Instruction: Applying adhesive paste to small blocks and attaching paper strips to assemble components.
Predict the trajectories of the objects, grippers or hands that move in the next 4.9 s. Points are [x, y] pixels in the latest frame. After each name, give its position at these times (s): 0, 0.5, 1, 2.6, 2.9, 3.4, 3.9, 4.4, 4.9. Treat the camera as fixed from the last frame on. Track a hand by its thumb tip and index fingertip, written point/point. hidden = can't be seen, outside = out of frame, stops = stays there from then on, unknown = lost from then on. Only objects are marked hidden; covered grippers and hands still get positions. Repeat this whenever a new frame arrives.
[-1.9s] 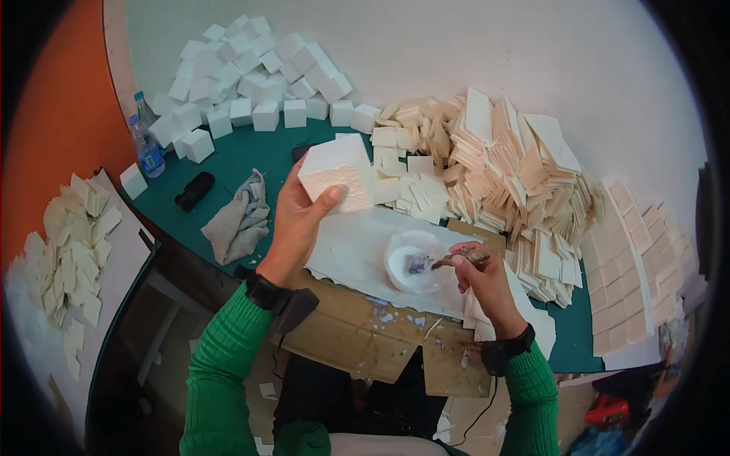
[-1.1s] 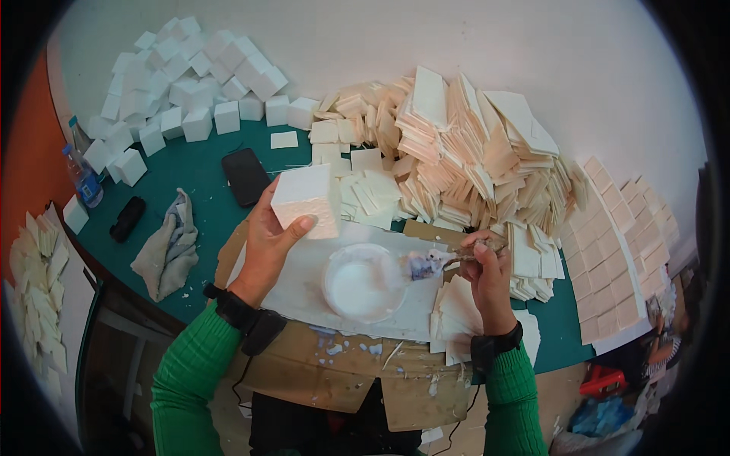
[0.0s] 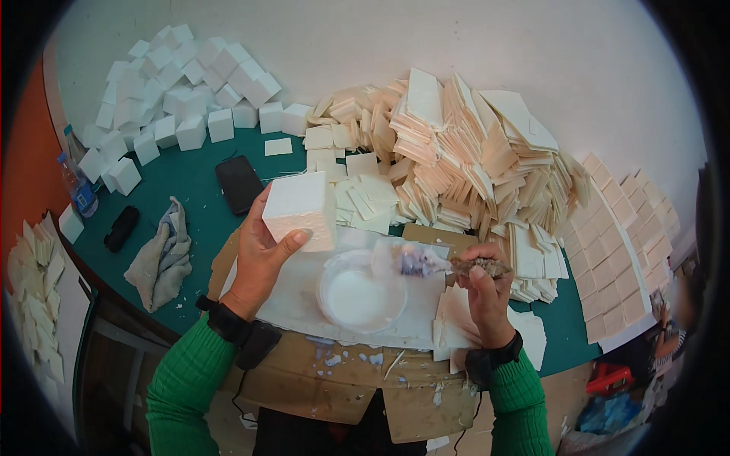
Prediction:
white foam block partly covered with paper: hidden hidden [297, 212] [309, 216] [312, 217] [308, 211] [311, 214] [314, 216] [323, 238]
paste brush: [443, 266] [447, 261] [458, 260] [448, 251] [453, 262] [403, 311] [403, 328] [447, 234] [420, 230]
right hand: [473, 269]/[466, 256] [475, 267]/[470, 252] [493, 274]/[487, 257] [500, 241]/[481, 242] [505, 249]/[484, 248] [424, 339]/[418, 323] [437, 351]/[433, 333] [500, 237]/[482, 236] [487, 220]/[466, 222]

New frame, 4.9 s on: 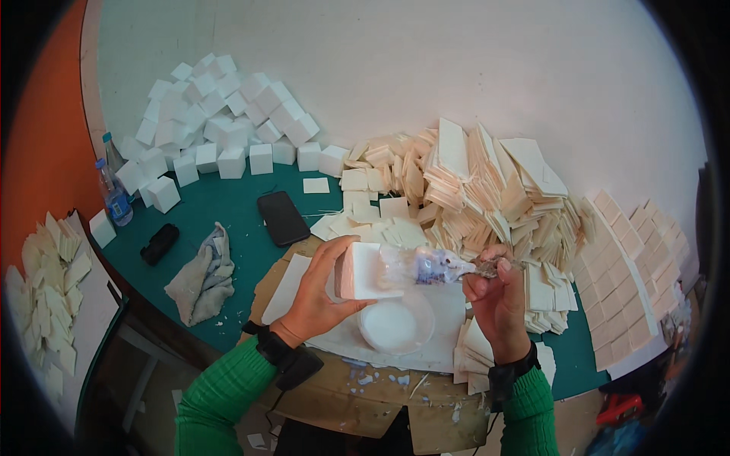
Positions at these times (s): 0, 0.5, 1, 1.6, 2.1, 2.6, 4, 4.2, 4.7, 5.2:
white foam block partly covered with paper: [365, 271] [366, 273] [366, 273] [366, 273] [366, 274] [369, 276] hidden [369, 281] [372, 286] [375, 291]
paste brush: [449, 267] [431, 275] [428, 282] [432, 283] [447, 279] [466, 275] [473, 286] [471, 280] [461, 295] [446, 301]
left hand: [367, 303]/[353, 239] [371, 305]/[344, 231] [368, 308]/[339, 225] stops
right hand: [504, 258]/[487, 260] [483, 271]/[470, 268] [481, 276]/[467, 273] [483, 277]/[472, 272] [495, 273]/[485, 268] [509, 280]/[500, 272] [514, 296]/[506, 284] [511, 299]/[506, 285] [506, 306]/[501, 288] [500, 286]/[481, 284]

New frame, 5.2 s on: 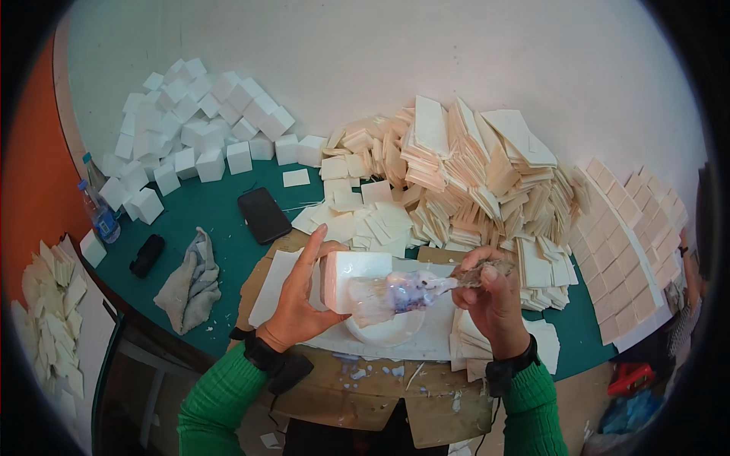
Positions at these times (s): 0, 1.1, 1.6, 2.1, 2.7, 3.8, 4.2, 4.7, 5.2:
white foam block partly covered with paper: [357, 280] [357, 289] [353, 286] [353, 283] [351, 281] [298, 215] [327, 231] [349, 242] [326, 241]
paste brush: [431, 286] [420, 282] [428, 277] [456, 259] [469, 254] [475, 258] [429, 298] [408, 300] [411, 300]
left hand: [357, 313]/[321, 226] [359, 317]/[324, 231] [356, 314]/[315, 227] [355, 314]/[309, 226] [355, 312]/[308, 226] [288, 225]/[290, 194] [294, 232]/[331, 216] [316, 246]/[360, 232] [296, 245]/[338, 229]
right hand: [488, 267]/[469, 266] [485, 264]/[461, 263] [490, 254]/[468, 260] [512, 246]/[491, 251] [522, 245]/[501, 247] [507, 270]/[501, 249] [442, 343]/[452, 336] [432, 354]/[427, 352] [440, 353]/[433, 354]

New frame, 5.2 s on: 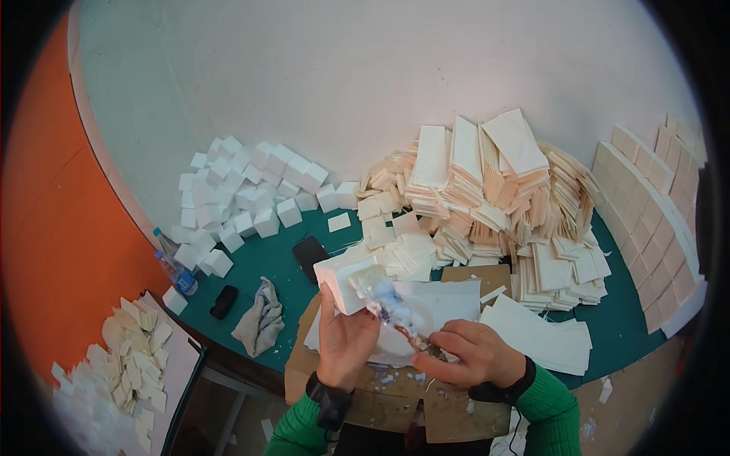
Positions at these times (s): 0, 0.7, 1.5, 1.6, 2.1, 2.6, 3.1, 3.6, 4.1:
paste brush: [401, 319] [397, 333] [420, 307] [422, 302] [433, 283] [433, 285] [432, 291] [395, 328] [387, 334]
right hand: [433, 360]/[415, 360] [437, 368]/[415, 361] [448, 334]/[443, 311] [454, 314]/[448, 296] [478, 276]/[465, 270] [483, 274]/[465, 272] [476, 293]/[469, 280] [426, 362]/[414, 355] [425, 371]/[410, 364]

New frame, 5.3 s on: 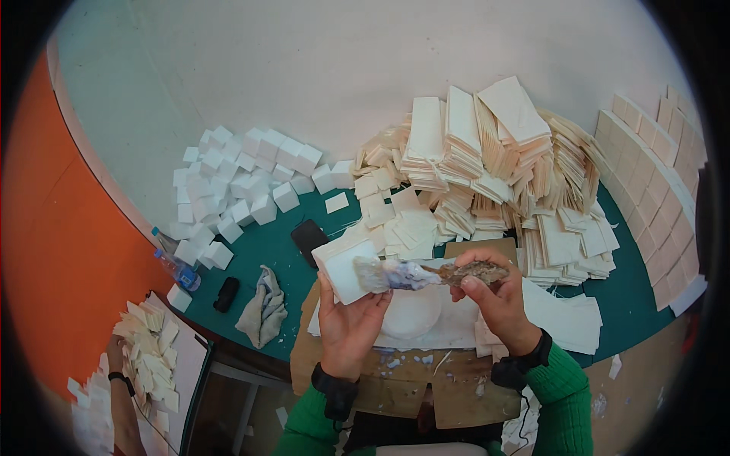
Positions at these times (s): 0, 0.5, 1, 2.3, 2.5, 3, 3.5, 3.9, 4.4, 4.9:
white foam block partly covered with paper: [348, 266] [348, 266] [350, 266] [339, 266] [340, 266] [340, 267] [341, 267] [343, 268] [347, 272] [320, 276]
paste brush: [429, 274] [428, 274] [423, 279] [436, 272] [437, 267] [442, 275] [447, 265] [448, 264] [444, 269] [444, 282]
left hand: [322, 274]/[354, 255] [322, 272]/[354, 252] [322, 271]/[356, 251] [310, 272]/[345, 251] [311, 272]/[345, 252] [309, 271]/[338, 251] [311, 271]/[340, 252] [315, 271]/[344, 251] [316, 273]/[347, 254] [303, 290]/[310, 264]
right hand: [465, 283]/[458, 263] [463, 286]/[456, 264] [460, 290]/[453, 268] [472, 284]/[467, 260] [468, 282]/[466, 257] [470, 271]/[462, 259] [483, 254]/[472, 249] [491, 250]/[475, 247] [488, 252]/[473, 243] [466, 266]/[461, 257]

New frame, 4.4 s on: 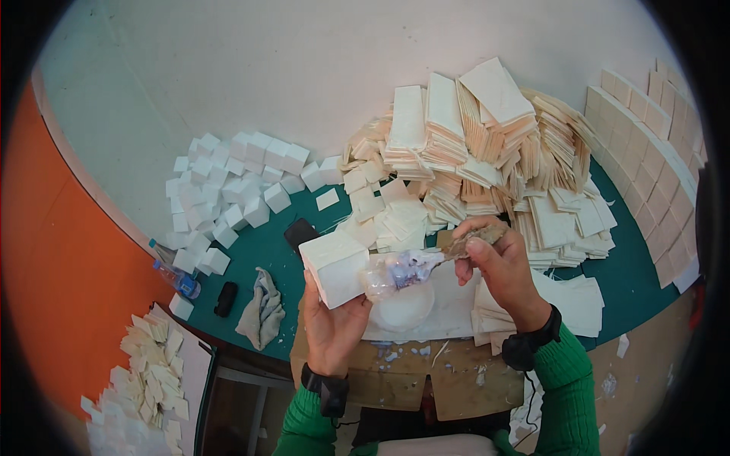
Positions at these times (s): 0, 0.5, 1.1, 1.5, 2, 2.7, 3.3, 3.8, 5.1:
white foam block partly covered with paper: [336, 268] [310, 274] [317, 298] [333, 305] [332, 312] [347, 307] [370, 327] stops
paste brush: [431, 259] [432, 272] [431, 297] [431, 297] [431, 297] [431, 297] hidden hidden hidden
cream paper square: hidden hidden hidden hidden [412, 208] [386, 225] [386, 332] stops
left hand: [306, 271]/[335, 250] [294, 289]/[301, 262] [326, 314]/[297, 281] [345, 327]/[302, 282] [344, 336]/[303, 285] [363, 332]/[306, 288] [384, 350]/[332, 312] [379, 351]/[332, 314] [377, 359]/[369, 333]
right hand: [474, 238]/[460, 230] [453, 254]/[449, 245] [473, 293]/[463, 272] [427, 216]/[412, 203] [421, 211]/[405, 195] [404, 217]/[407, 216] [406, 317]/[412, 317] [402, 315]/[410, 314] [401, 320]/[409, 317]

